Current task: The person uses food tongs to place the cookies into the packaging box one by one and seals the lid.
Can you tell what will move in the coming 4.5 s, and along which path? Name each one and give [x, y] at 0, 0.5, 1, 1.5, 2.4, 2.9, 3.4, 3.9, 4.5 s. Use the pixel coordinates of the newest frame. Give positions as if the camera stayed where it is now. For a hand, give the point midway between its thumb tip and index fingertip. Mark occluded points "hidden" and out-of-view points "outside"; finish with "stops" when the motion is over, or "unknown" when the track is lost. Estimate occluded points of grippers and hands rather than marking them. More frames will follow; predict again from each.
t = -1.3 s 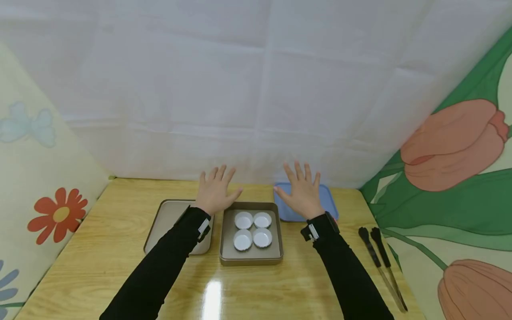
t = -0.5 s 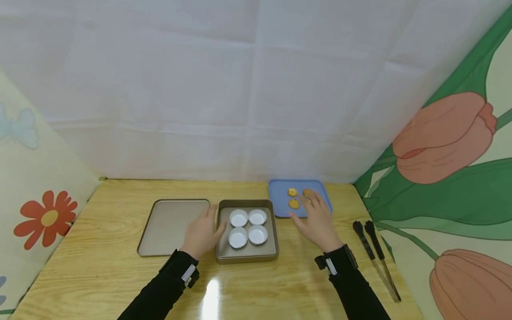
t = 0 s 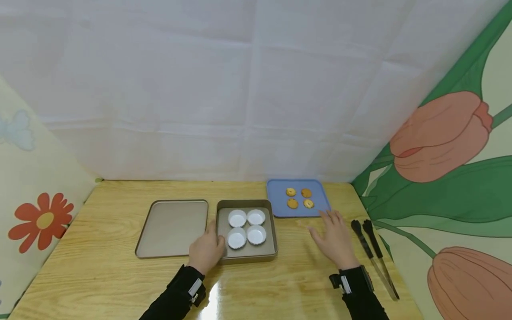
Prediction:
black-tipped metal food tongs: [375, 257] [375, 257] [375, 257] [375, 257] [368, 251] [346, 222] [327, 210] stops
right hand: [309, 222] [343, 235] [372, 251] [371, 258] [362, 251] [337, 220] [321, 214] stops

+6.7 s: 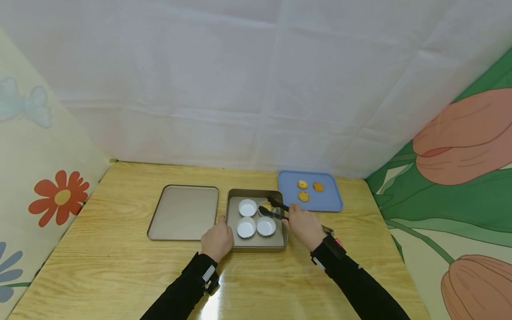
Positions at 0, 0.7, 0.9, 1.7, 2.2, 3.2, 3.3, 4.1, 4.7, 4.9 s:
black-tipped metal food tongs: [294, 215] [294, 215] [294, 215] [337, 194] [339, 194] [336, 194] [336, 194] [339, 192] [318, 203] [307, 222]
golden brown round cookie: [318, 187] [318, 187] [318, 187] [318, 187] [318, 187] hidden hidden hidden [284, 183] [270, 203]
right hand: [281, 215] [280, 212] [280, 212] [327, 190] [333, 195] [327, 201] [328, 200] [330, 198] [305, 201] [293, 219]

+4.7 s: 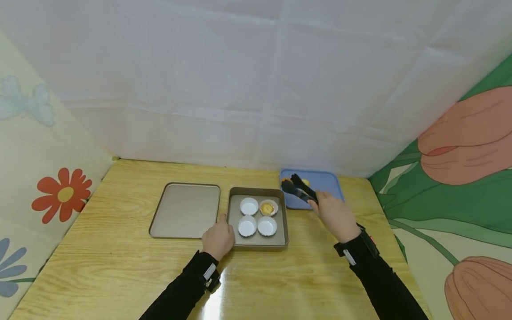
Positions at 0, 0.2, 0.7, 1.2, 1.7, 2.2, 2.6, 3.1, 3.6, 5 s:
black-tipped metal food tongs: [320, 203] [309, 222] [300, 234] [299, 234] [299, 234] [299, 233] [317, 212] [328, 190] [324, 190] [324, 190]
golden brown round cookie: [286, 182] [271, 202] [268, 221] [268, 224] [267, 227] stops
right hand: [307, 200] [294, 218] [286, 234] [285, 235] [284, 232] [285, 232] [299, 206] [316, 187] [315, 193] [313, 195]

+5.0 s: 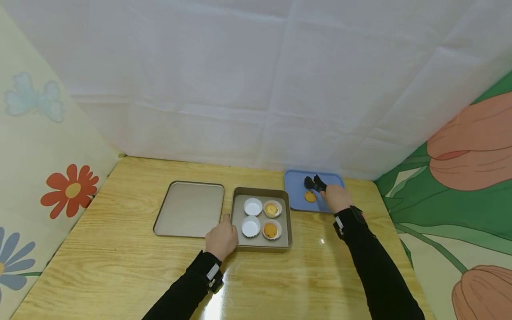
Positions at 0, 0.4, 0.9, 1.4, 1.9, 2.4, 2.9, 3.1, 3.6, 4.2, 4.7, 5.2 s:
black-tipped metal food tongs: [329, 192] [321, 187] [292, 204] [285, 214] [283, 215] [283, 215] [288, 211] [302, 203] [329, 199] [329, 207] stops
pale yellow speckled cookie: hidden hidden [258, 185] [253, 202] [252, 207] stops
right hand: [318, 197] [309, 187] [277, 200] [269, 211] [267, 214] [266, 212] [272, 207] [286, 199] [318, 197] [320, 207] [320, 205] [319, 211]

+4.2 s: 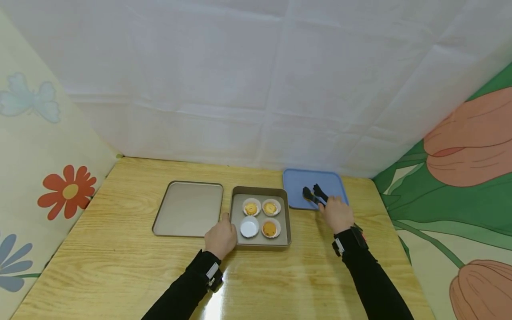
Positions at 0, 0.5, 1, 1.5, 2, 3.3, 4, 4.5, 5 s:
black-tipped metal food tongs: [328, 205] [328, 206] [328, 206] [330, 202] [305, 211] [282, 235] [288, 232] [319, 216] [372, 225]
golden brown round cookie: [309, 194] [310, 193] [311, 193] hidden hidden [250, 226] [249, 230] stops
right hand: [319, 205] [319, 203] [317, 209] [318, 205] [290, 206] [266, 233] [271, 229] [308, 210] [367, 218]

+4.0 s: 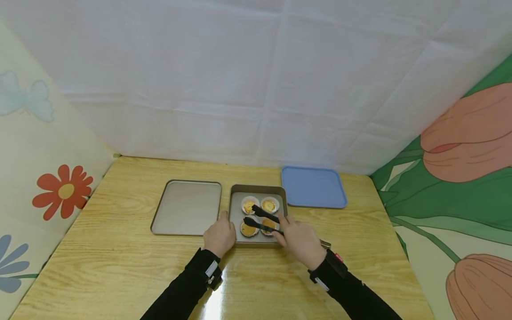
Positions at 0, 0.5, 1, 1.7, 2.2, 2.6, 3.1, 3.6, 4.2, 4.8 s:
black-tipped metal food tongs: [286, 229] [317, 213] [370, 222] [392, 249] [391, 256] [391, 256] [392, 259] stops
left hand: [220, 218] [220, 218] [220, 218] [220, 218] [220, 218] [220, 218] [219, 218] [219, 218] [215, 212] [208, 221]
right hand: [269, 226] [306, 207] [364, 214] [388, 244] [387, 251] [387, 251] [385, 253] [385, 252] [370, 237] [310, 216]

